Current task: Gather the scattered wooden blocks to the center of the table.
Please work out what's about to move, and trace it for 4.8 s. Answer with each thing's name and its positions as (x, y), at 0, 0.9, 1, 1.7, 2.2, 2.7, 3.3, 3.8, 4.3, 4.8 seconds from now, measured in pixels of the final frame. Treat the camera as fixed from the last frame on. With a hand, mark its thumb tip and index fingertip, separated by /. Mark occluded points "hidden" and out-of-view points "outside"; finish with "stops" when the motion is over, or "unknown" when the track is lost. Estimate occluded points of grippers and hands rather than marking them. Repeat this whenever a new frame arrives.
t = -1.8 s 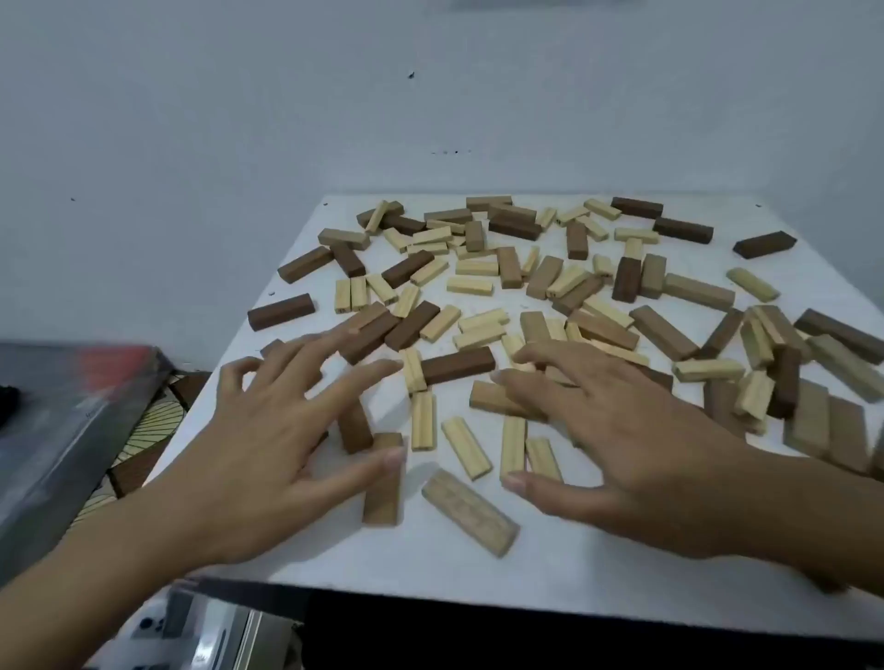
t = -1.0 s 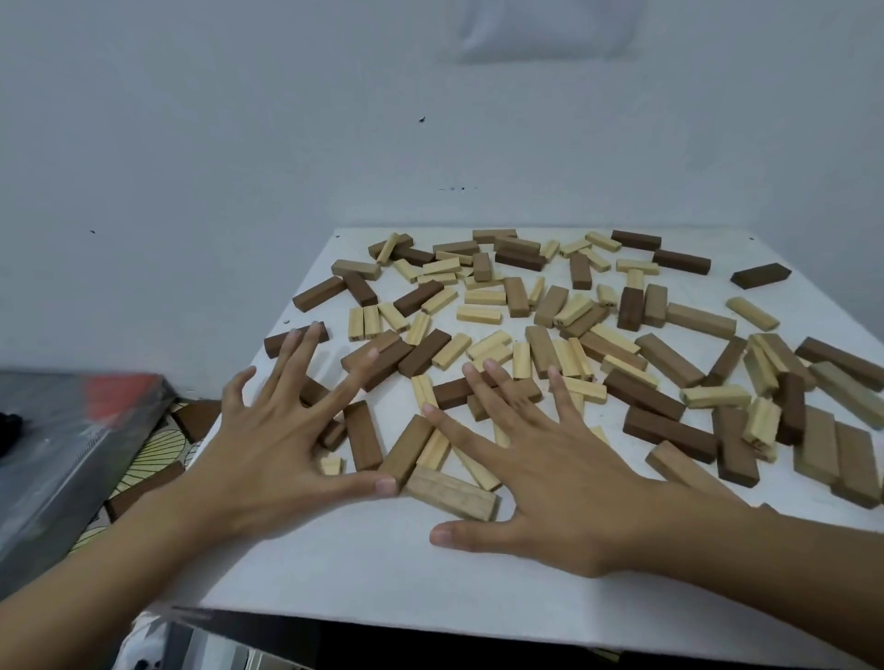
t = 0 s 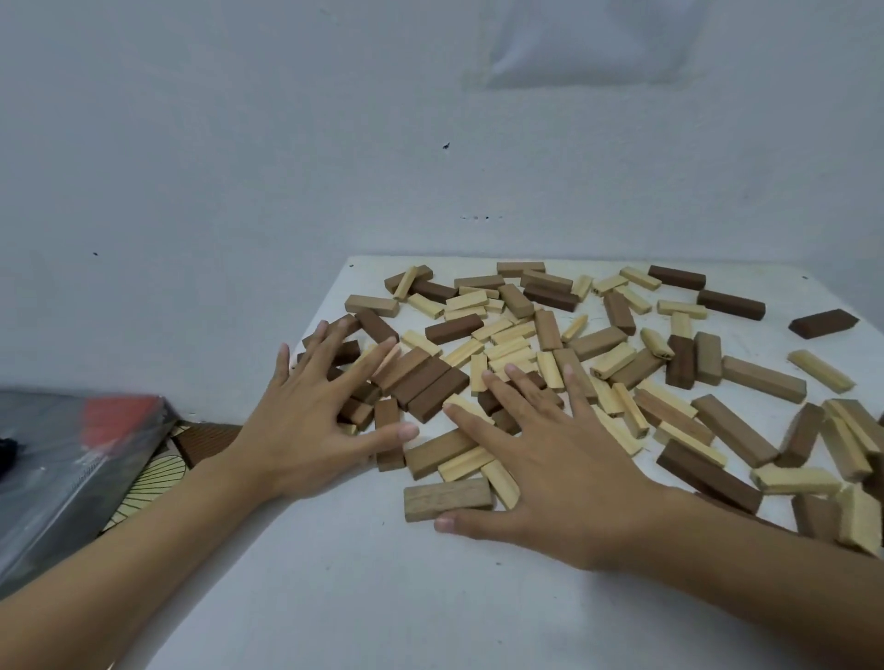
wide grey-tan wooden block: (447, 499) (445, 415) (444, 410) stops
medium brown wooden block: (441, 450) (440, 382) (440, 378) stops
reddish-brown wooden block: (787, 601) (787, 601) (787, 601) (787, 601) (804, 611) (793, 576) (753, 493) (732, 450) (725, 427) (721, 431)
brown wooden block: outside outside outside outside outside outside (847, 486) (808, 422) (784, 398) (789, 397)
dark brown wooden block: hidden hidden hidden hidden (808, 557) (811, 556) (746, 472) (720, 429) (711, 409) (686, 415)
bunch of brown and tan wooden blocks: hidden hidden hidden hidden hidden hidden hidden (845, 326) (810, 307) (799, 301)
left hand: (408, 423)/(396, 334) (417, 362)/(405, 306) (417, 357)/(406, 304) (491, 364)/(488, 325) outside/(839, 479) (876, 623)/outside (829, 514)/(780, 390) (794, 453)/(734, 351) (786, 428)/(724, 331) (742, 289)/(722, 265)
right hand: (440, 517)/(444, 391) (435, 422)/(445, 339) (434, 417)/(445, 336) (570, 370)/(556, 347) outside outside (858, 491)/(863, 377) (819, 422)/(808, 329) (794, 394)/(776, 310) (817, 300)/(808, 276)

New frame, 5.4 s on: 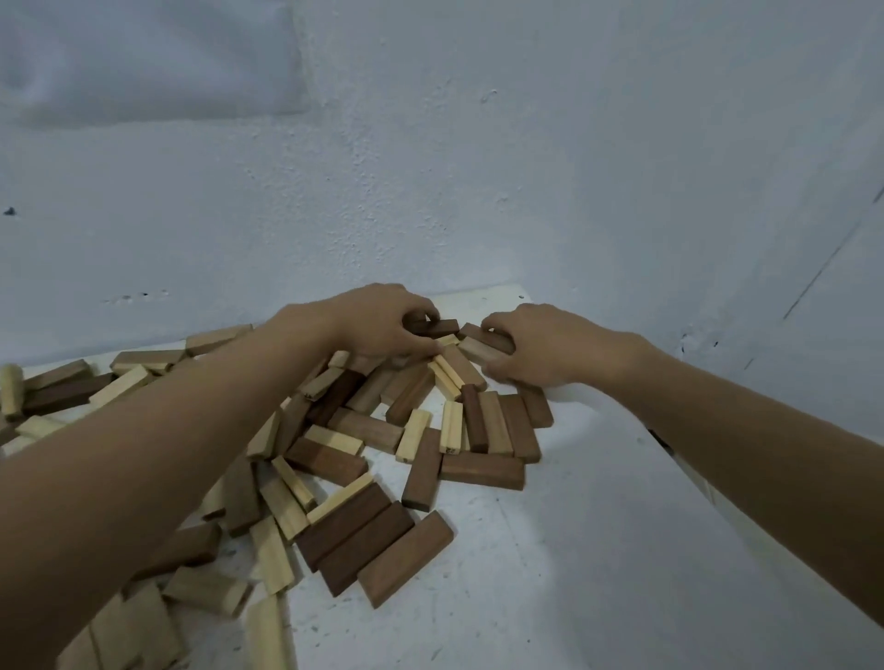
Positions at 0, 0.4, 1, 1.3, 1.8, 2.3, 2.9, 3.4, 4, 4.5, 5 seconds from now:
dark brown wooden block: hidden hidden hidden hidden (252, 368) (252, 368) (282, 363) (285, 348) (242, 374) (225, 453) (226, 490)
bunch of dark and pale wooden blocks: (437, 330) (437, 328) (404, 291) (253, 371) (126, 458) hidden hidden hidden hidden hidden hidden
bunch of brown and tan wooden blocks: (485, 344) (482, 340) (464, 312) (352, 364) (304, 437) hidden hidden hidden hidden hidden hidden
bunch of pale wooden blocks: hidden hidden hidden hidden (324, 337) (324, 337) (338, 341) (342, 342) (353, 349) (339, 362) (299, 441)
left hand: (440, 344)/(435, 321) (438, 351)/(441, 318) (407, 319)/(409, 283) (263, 404)/(272, 351) (176, 474)/(218, 419) (247, 367)/(275, 315) (274, 373)/(286, 337) (277, 360)/(284, 319) (216, 395)/(226, 350) (194, 488)/(201, 439) (140, 510)/(182, 430)
right hand: (484, 362)/(489, 339) (470, 358)/(490, 334) (448, 332)/(466, 302) (328, 394)/(347, 345) (241, 453)/(273, 397) (373, 326)/(304, 324) (363, 370)/(310, 345) (356, 368)/(312, 333) (354, 365)/(339, 355) (354, 372)/(341, 367) (274, 446)/(268, 439)

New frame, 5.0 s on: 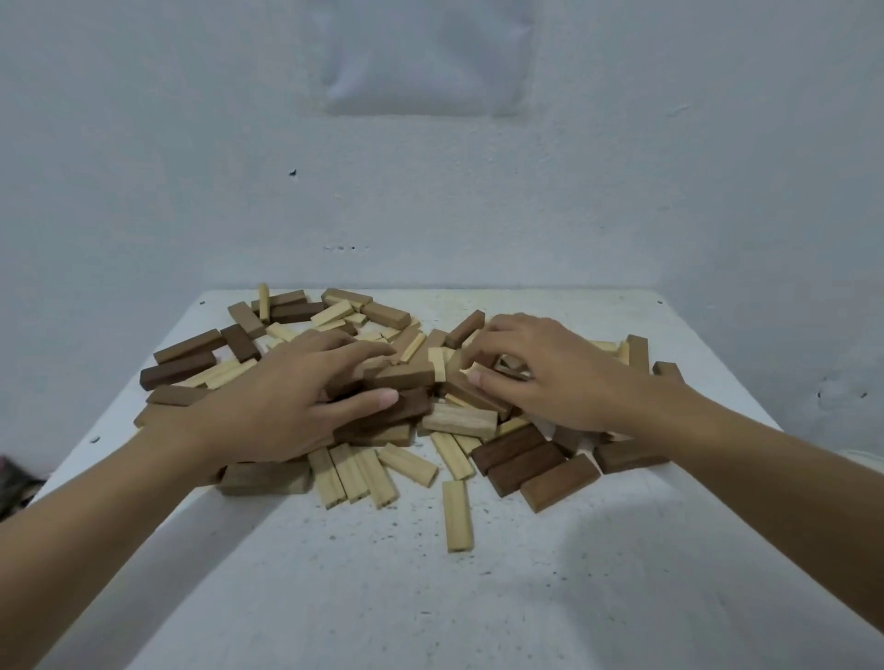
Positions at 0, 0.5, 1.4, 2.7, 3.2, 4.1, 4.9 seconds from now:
dark brown wooden block: (396, 407) (402, 531) stops
bunch of dark wooden blocks: (287, 307) (287, 307) (301, 307) (236, 378) hidden hidden hidden
bunch of tan wooden blocks: (365, 307) (365, 307) (359, 303) (393, 362) hidden hidden hidden
pair of dark and pale wooden blocks: hidden hidden hidden hidden (240, 342) (300, 317) (324, 298)
pair of dark and tan wooden blocks: hidden hidden hidden hidden (319, 338) (336, 332) (417, 293)
left hand: (389, 388)/(397, 347) (295, 310)/(289, 275) (302, 319)/(306, 291) (266, 371)/(276, 347) (255, 349)/(249, 326) (308, 315)/(296, 301) (331, 312)/(324, 295)
right hand: (469, 370)/(458, 367) (342, 306)/(334, 287) (355, 317)/(352, 314) (366, 349)/(357, 346) (312, 349)/(283, 331) (327, 343)/(318, 326) (411, 292)/(403, 279)

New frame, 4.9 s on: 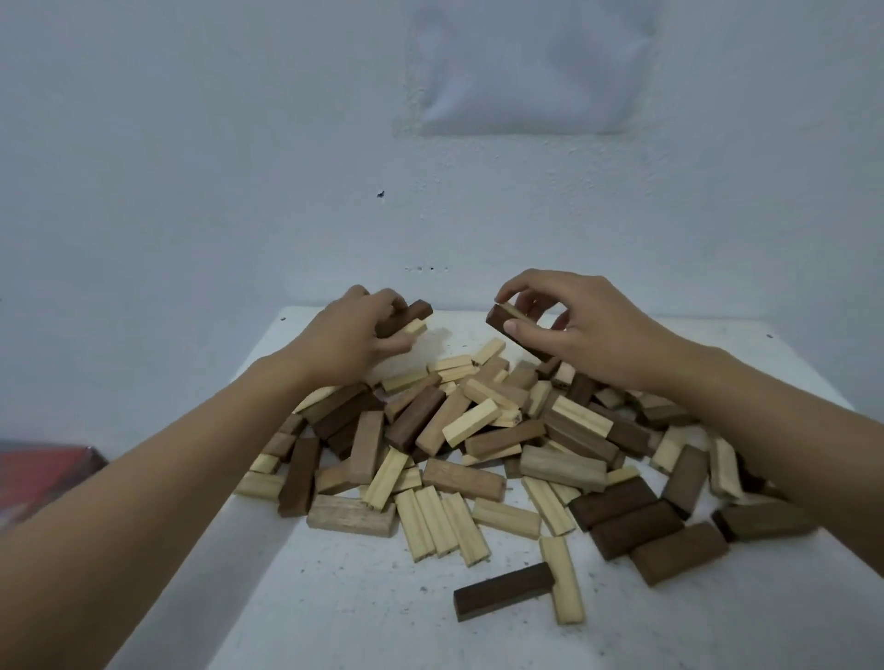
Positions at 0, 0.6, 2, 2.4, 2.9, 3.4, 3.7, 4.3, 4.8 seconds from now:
pair of dark and pale wooden blocks: (406, 321) (540, 401) hidden hidden hidden hidden hidden hidden hidden
pair of dark and tan wooden blocks: (512, 323) (625, 415) hidden hidden hidden hidden hidden hidden hidden
pair of tan wooden blocks: hidden hidden (802, 462) (797, 462) (806, 461) (791, 432) (692, 407) (621, 407) (621, 407)
pair of dark and pale wooden blocks: hidden hidden hidden (725, 404) (718, 415) (704, 355) (600, 345) (572, 374) hidden
left hand: (414, 336)/(405, 318) (550, 422)/(552, 372) (767, 439)/(729, 393) (768, 442)/(722, 376) (748, 437)/(705, 397) (726, 367)/(673, 361) (616, 364)/(589, 340) (584, 373)/(545, 370) (600, 362)/(621, 337)
right hand: (507, 322)/(497, 307) (613, 421)/(599, 396) (806, 461)/(788, 455) (802, 491)/(801, 446) (812, 480)/(806, 443) (805, 451)/(809, 428) (708, 431)/(704, 394) (678, 386)/(656, 380) (803, 430)/(716, 391)

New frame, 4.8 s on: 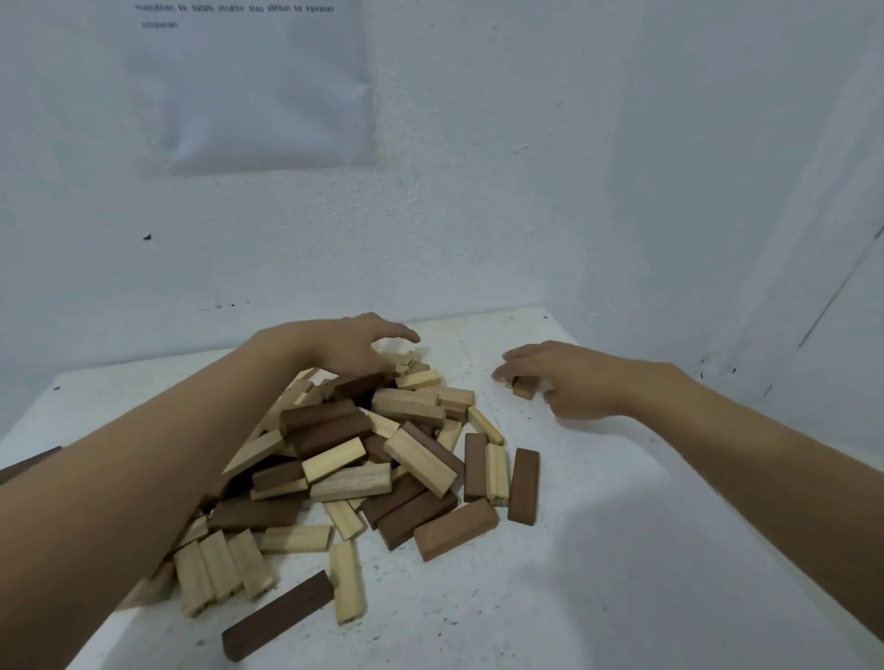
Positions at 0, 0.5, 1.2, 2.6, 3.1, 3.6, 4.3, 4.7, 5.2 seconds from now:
dark brown wooden block: (279, 615) (279, 615) (279, 615) (285, 611) (325, 450) (324, 400) (298, 379) (294, 397) hidden
bunch of thin pale wooden blocks: (221, 566) (221, 566) (221, 566) (221, 566) (232, 577) (240, 562) (182, 449) (241, 429) hidden
left hand: (397, 367)/(418, 341) (409, 368)/(424, 357) (372, 359)/(387, 354) (118, 610)/(149, 563) (157, 601)/(260, 548) (205, 599)/(292, 540) (203, 450)/(199, 415) (241, 436)/(242, 405) (9, 541)/(51, 448)
right hand: (554, 390)/(496, 372) (449, 375)/(449, 358) (415, 366)/(412, 342) (268, 665)/(263, 596) (321, 469)/(297, 444) (332, 401)/(315, 399) (299, 380)/(287, 376) (295, 387)/(294, 399) (140, 433)/(139, 422)

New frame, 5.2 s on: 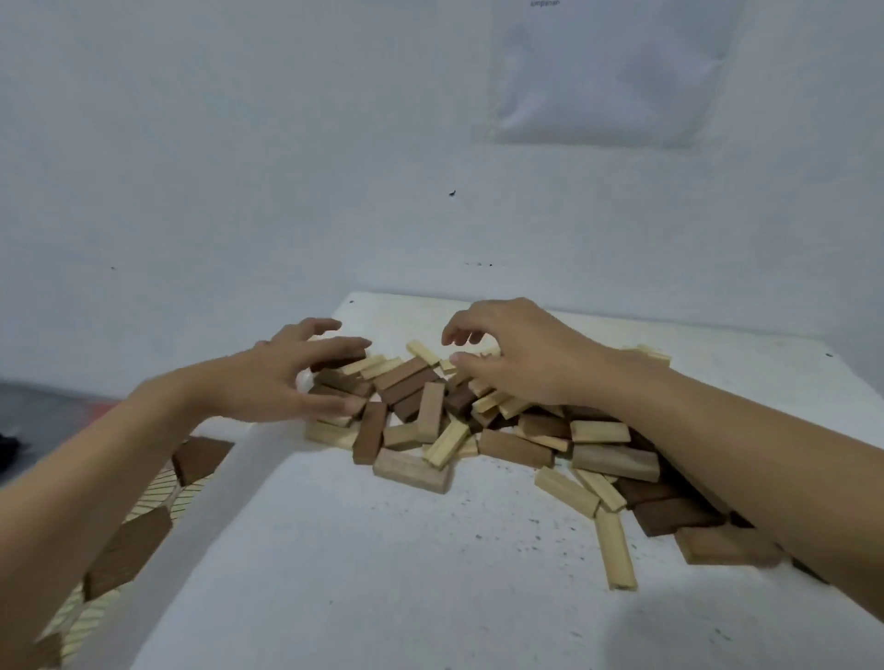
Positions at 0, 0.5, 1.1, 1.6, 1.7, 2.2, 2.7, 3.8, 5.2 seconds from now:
bunch of brown and pale wooden blocks: (338, 397) (331, 393) (339, 382) (338, 386) (339, 386) (346, 385) (356, 377) hidden hidden
stack of three brown wooden blocks: (403, 381) (402, 374) (404, 365) (406, 373) (404, 374) (403, 377) (410, 350) (520, 316) (606, 393)
left hand: (363, 403)/(373, 345) (344, 432)/(358, 359) (357, 416)/(373, 356) (357, 426)/(361, 365) (357, 422)/(360, 365) (362, 426)/(370, 367) (369, 406)/(376, 367) (459, 344)/(460, 346) (355, 522)/(359, 463)
right hand: (451, 353)/(443, 344) (391, 392)/(381, 376) (404, 413)/(383, 364) (405, 405)/(381, 354) (407, 410)/(385, 349) (411, 410)/(383, 365) (403, 376)/(392, 328) (503, 354)/(503, 291) (446, 490)/(441, 464)

